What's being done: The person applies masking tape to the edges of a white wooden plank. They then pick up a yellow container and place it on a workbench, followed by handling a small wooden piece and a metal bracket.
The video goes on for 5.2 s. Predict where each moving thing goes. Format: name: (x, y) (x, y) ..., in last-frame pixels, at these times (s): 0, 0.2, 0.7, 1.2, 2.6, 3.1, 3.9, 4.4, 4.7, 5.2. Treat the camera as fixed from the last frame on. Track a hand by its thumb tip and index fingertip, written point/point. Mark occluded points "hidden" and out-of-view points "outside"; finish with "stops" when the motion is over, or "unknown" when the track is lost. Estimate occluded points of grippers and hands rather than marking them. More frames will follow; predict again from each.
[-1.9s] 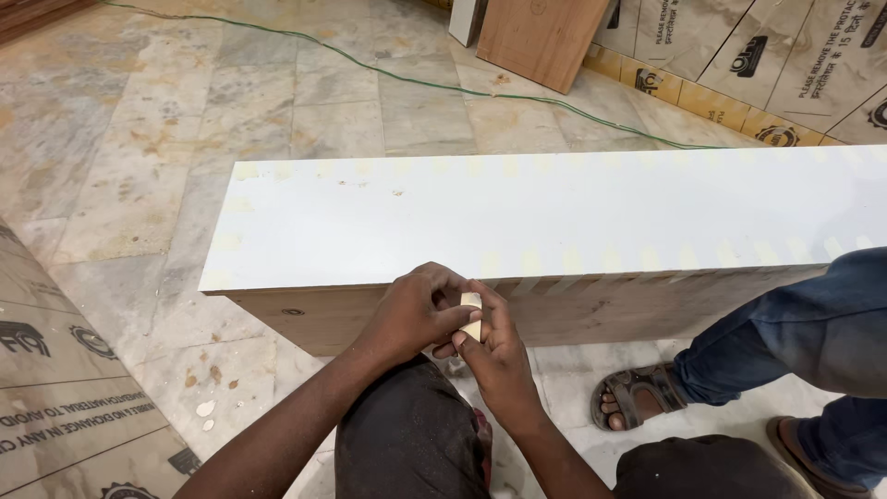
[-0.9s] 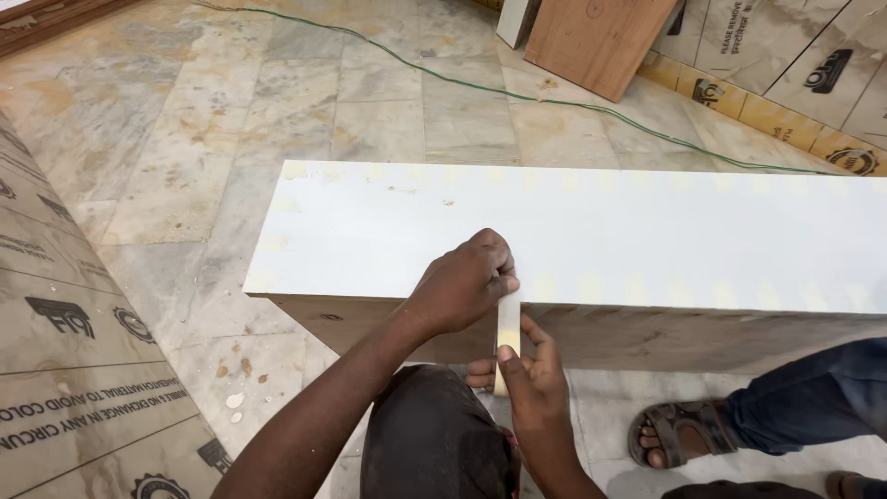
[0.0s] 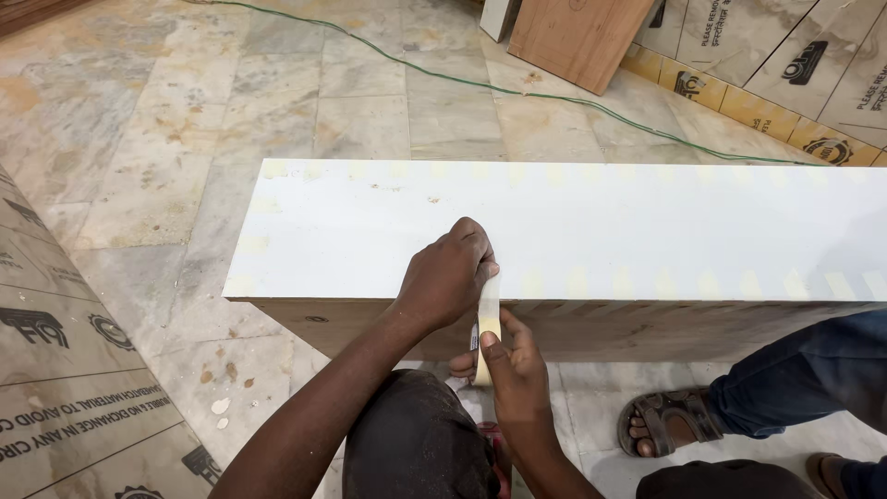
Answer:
roll of masking tape: (484, 352) (484, 352) (483, 348) (482, 351) (475, 356) (481, 354) (478, 356) (473, 356) (480, 369) (477, 375)
left hand: (495, 267)/(482, 267) (495, 265)/(482, 266) (494, 269)/(484, 263) (494, 273)/(488, 227) (501, 306)/(493, 256) (481, 303)/(489, 257) (485, 305)/(489, 256) (485, 301)/(491, 254) (476, 317)/(500, 252) (477, 306)/(502, 254)
right hand: (489, 330)/(497, 315) (488, 329)/(494, 315) (486, 325)/(495, 313) (484, 327)/(488, 314) (491, 319)/(474, 326) (488, 315)/(476, 315) (495, 318)/(487, 315) (489, 318)/(480, 325) (489, 335)/(482, 334) (466, 347)/(461, 345)

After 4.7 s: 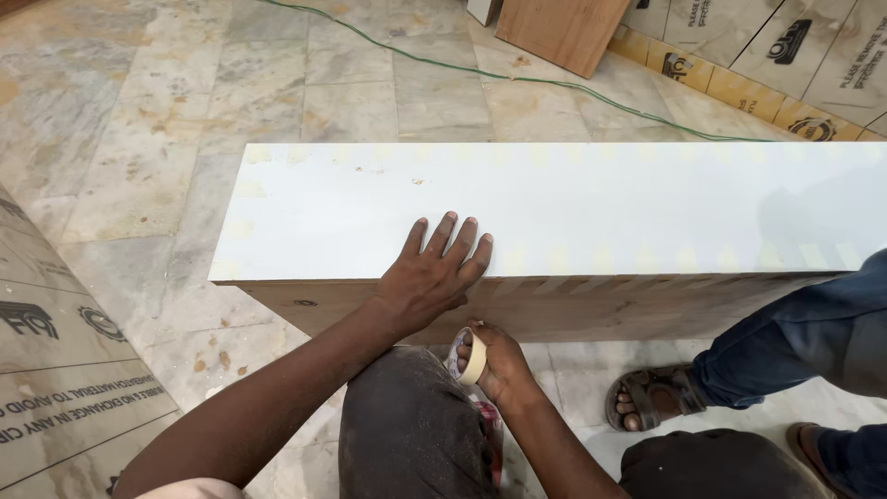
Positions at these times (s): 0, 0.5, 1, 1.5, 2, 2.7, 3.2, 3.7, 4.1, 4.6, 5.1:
roll of masking tape: (467, 356) (464, 362) (447, 340) (453, 319) (459, 326) (453, 339) (448, 340) (449, 341) (445, 347) stops
left hand: (464, 304)/(487, 238) (465, 292)/(489, 240) (471, 304)/(477, 269) (457, 308)/(454, 292) (472, 291)/(457, 295) (457, 268)/(449, 269) (460, 257)/(451, 260) (461, 260)/(454, 260) (462, 267)/(440, 233) (469, 243)/(456, 224) (448, 246)/(445, 218)
right hand: (477, 323)/(469, 323) (453, 334)/(448, 332) (436, 347)/(451, 309) (446, 327)/(458, 282) (440, 327)/(480, 286) (450, 320)/(465, 308) (447, 321)/(465, 304) (447, 320)/(460, 303) (449, 318)/(442, 324) (449, 316)/(436, 319) (446, 315)/(431, 317)

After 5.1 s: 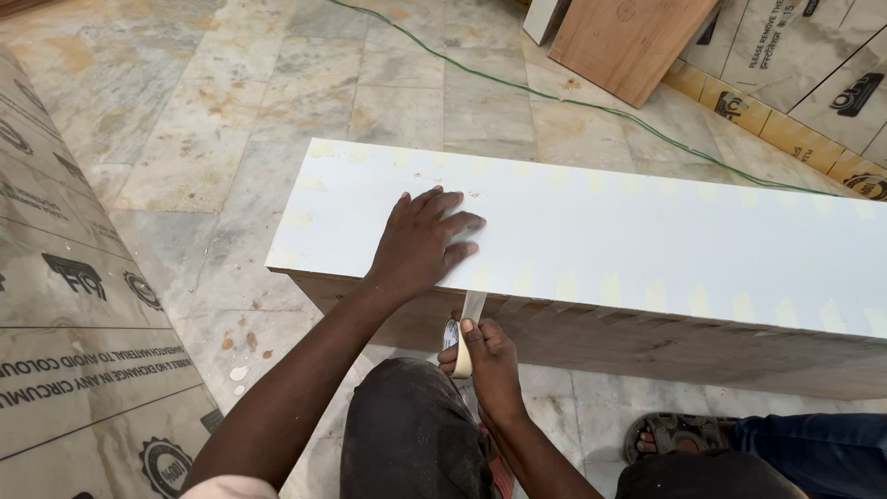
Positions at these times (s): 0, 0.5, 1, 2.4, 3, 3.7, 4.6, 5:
roll of masking tape: (457, 349) (454, 347) (455, 346) (462, 368) (541, 322) (454, 326) (453, 318) (455, 326)
left hand: (474, 252)/(474, 224) (481, 311)/(484, 248) (470, 304)/(483, 247) (457, 311)/(493, 248) (474, 302)/(469, 285) (460, 328)/(461, 339) (456, 309)/(446, 291) (454, 307)/(453, 294)
right hand: (465, 319)/(450, 320) (464, 317)/(451, 327) (466, 310)/(455, 321) (466, 343)/(458, 350) (550, 336)/(538, 284) (499, 302)/(503, 267) (461, 266)/(475, 271) (473, 258)/(490, 261)

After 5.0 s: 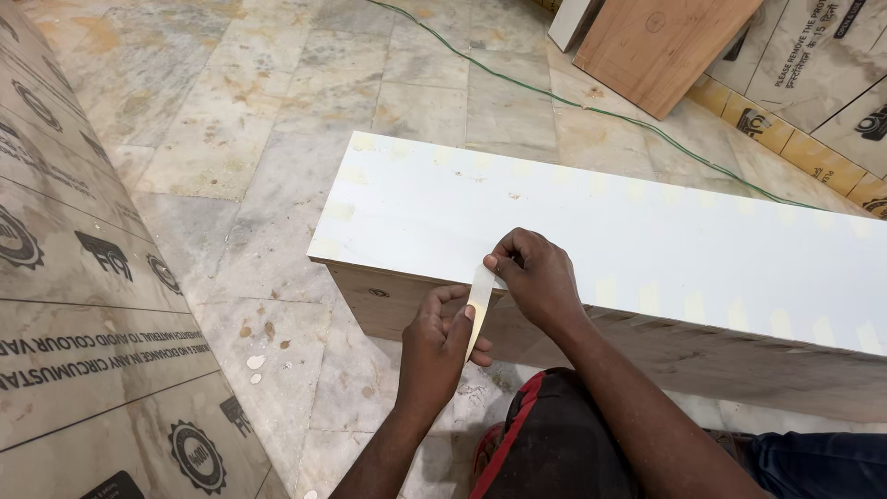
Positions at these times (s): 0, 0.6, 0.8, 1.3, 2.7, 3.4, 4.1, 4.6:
roll of masking tape: (468, 327) (467, 329) (466, 330) (467, 331) (465, 343) (468, 348) stops
left hand: (469, 308)/(467, 294) (469, 310)/(469, 296) (467, 310)/(468, 296) (468, 312)/(466, 297) (469, 314)/(472, 313) (469, 308)/(470, 314) (467, 311)/(466, 317) (464, 310)/(460, 309)
right hand: (489, 258)/(505, 263) (486, 253)/(502, 258) (487, 251)/(501, 257) (486, 252)/(503, 256) (479, 252)/(508, 245) (471, 300)/(497, 269) (466, 303)/(492, 270) (463, 309)/(482, 254)

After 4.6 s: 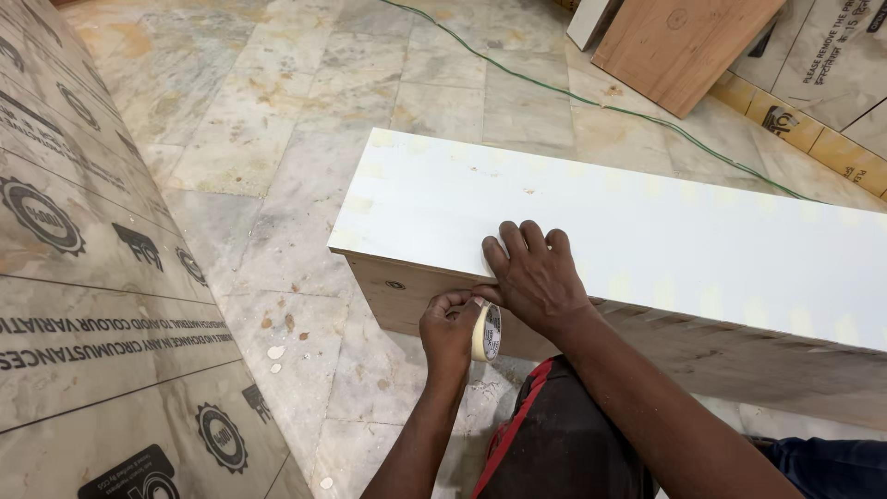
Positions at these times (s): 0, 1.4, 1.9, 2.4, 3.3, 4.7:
roll of masking tape: (486, 333) (436, 334) (443, 326) (442, 324) (450, 310) (455, 348)
left hand: (479, 298)/(475, 297) (446, 328)/(435, 315) (455, 322)/(443, 307) (452, 324)/(436, 303) (457, 310)/(428, 272) (453, 323)/(456, 309)
right hand: (478, 296)/(497, 242) (476, 300)/(484, 242) (483, 306)/(482, 239) (489, 293)/(483, 258) (464, 268)/(468, 268) (473, 252)/(480, 254)

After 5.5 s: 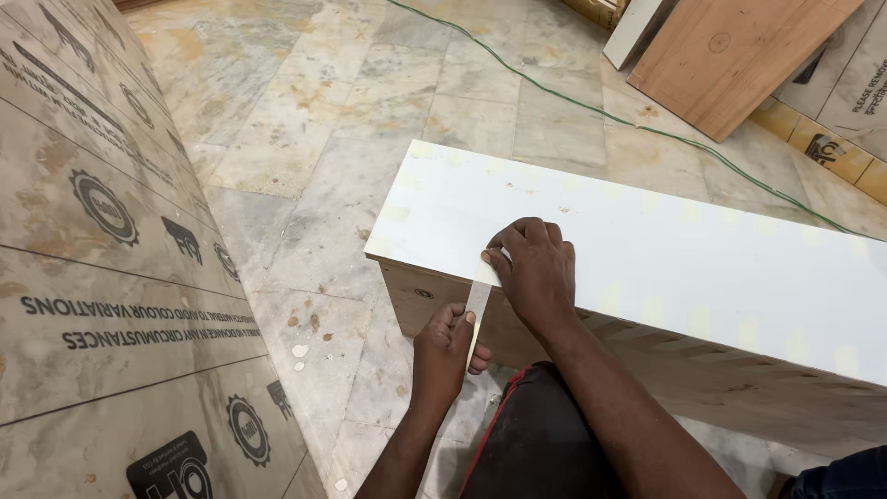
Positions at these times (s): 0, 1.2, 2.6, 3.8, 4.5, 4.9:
roll of masking tape: (468, 341) (463, 341) (468, 341) (485, 343) (421, 316) (469, 298)
left hand: (470, 313)/(479, 316) (465, 311)/(474, 314) (467, 315)/(465, 315) (488, 327)/(485, 327) (434, 324)/(417, 302) (486, 311)/(427, 265)
right hand: (488, 257)/(496, 250) (477, 261)/(489, 243) (467, 300)/(470, 244) (472, 302)/(471, 245) (510, 294)/(502, 272) (496, 314)/(498, 304)

